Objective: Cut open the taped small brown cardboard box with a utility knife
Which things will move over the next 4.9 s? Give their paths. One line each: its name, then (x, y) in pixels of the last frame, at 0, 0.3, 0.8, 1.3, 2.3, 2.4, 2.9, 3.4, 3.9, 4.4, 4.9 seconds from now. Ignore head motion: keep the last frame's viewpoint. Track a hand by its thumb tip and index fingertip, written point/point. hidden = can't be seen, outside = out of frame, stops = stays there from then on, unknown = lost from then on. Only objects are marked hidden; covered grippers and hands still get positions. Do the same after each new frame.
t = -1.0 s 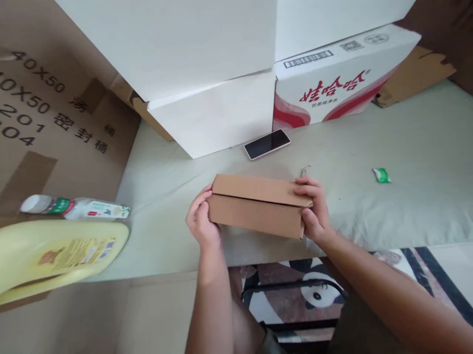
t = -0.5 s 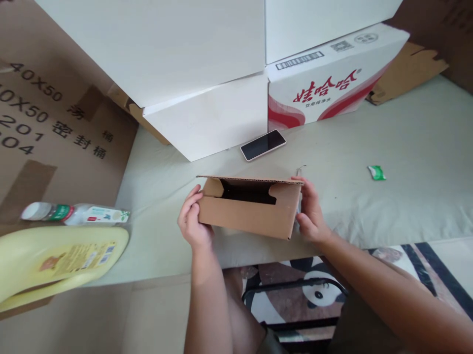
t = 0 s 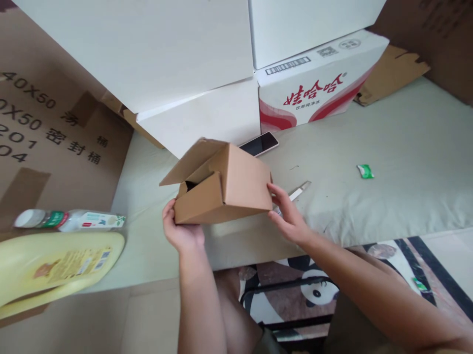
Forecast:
small brown cardboard box: (222, 183) (231, 177) (233, 170) (224, 172) (228, 177) stops
left hand: (173, 209)/(175, 202) (200, 198)/(207, 201) (203, 202)/(201, 201) (212, 203)/(204, 194) (195, 201)/(197, 193) stops
right hand: (267, 212)/(267, 184) (266, 211)/(263, 186) (270, 204)/(265, 188) (270, 205)/(262, 194) (269, 206)/(262, 191) (268, 207)/(263, 192) (268, 207)/(263, 192) (268, 208)/(264, 194) stops

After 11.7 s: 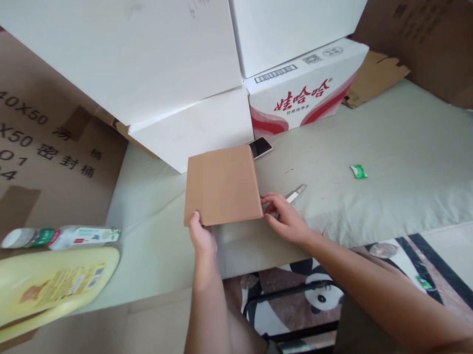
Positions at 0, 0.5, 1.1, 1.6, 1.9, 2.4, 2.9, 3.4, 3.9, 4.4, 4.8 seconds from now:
small brown cardboard box: (223, 186) (223, 185) (221, 195) (214, 198) (218, 190) (221, 190) (218, 190) (224, 204) stops
white utility knife: (290, 199) (290, 199) (290, 199) (290, 199) (290, 199) (290, 199) (290, 199) (273, 204) (277, 206) (278, 211) (278, 215)
left hand: (194, 211)/(195, 203) (193, 211)/(195, 203) (182, 217)/(189, 207) (169, 225)/(184, 209) (176, 218)/(188, 206) (182, 212)/(192, 207) (180, 213)/(186, 211) stops
right hand: (267, 215)/(261, 206) (267, 215)/(261, 206) (263, 211)/(258, 204) (255, 213)/(249, 211) (263, 212)/(258, 192) (264, 211)/(256, 194) (261, 211)/(254, 201) (276, 202)/(279, 204) (277, 212)/(274, 204) (280, 212)/(267, 200) (280, 212)/(266, 208)

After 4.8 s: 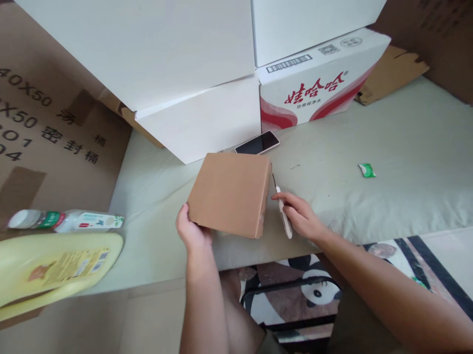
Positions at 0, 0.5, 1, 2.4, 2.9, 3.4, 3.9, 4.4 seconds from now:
white utility knife: (283, 209) (277, 212) (277, 213) stops
right hand: (285, 207)/(271, 201) (282, 209)/(272, 206) (281, 210)/(273, 207) (280, 212)/(273, 214) (281, 211)/(273, 213) (280, 211)/(271, 211) (280, 213)/(271, 210) (277, 215)/(271, 208)

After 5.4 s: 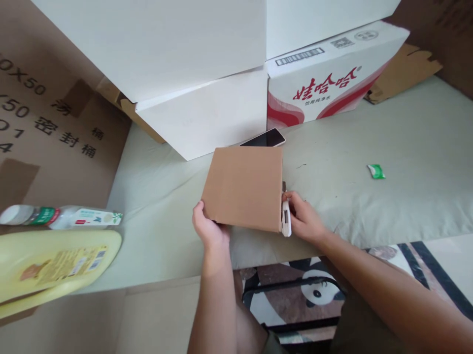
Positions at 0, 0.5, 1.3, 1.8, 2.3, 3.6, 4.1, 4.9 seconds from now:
small brown cardboard box: (244, 188) (243, 188) (238, 196) (230, 189) (234, 189) stops
white utility knife: (286, 213) (296, 210) (327, 224) (321, 211) (325, 211) (307, 209) (314, 205) (315, 211)
left hand: (201, 200)/(207, 196) (198, 201)/(205, 198) (190, 207)/(200, 202) (186, 209)/(195, 200) (191, 207)/(200, 199) stops
right hand: (284, 213)/(281, 204) (285, 203)/(288, 200) (302, 212)/(297, 209) (296, 199)/(301, 194) (302, 198)/(294, 191) (293, 197)/(282, 189) (302, 192)/(288, 186) (301, 193)/(293, 191)

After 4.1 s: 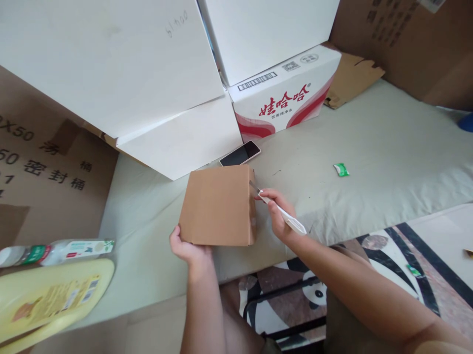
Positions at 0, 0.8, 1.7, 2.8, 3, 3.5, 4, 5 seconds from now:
white utility knife: (282, 211) (286, 216) (275, 188) stops
right hand: (269, 202)/(259, 197) (273, 201)/(266, 200) (259, 216)/(251, 208) (260, 215)/(253, 208) (260, 215)/(253, 208) (260, 216)/(253, 210) (259, 216)/(254, 211) (259, 216)/(251, 205)

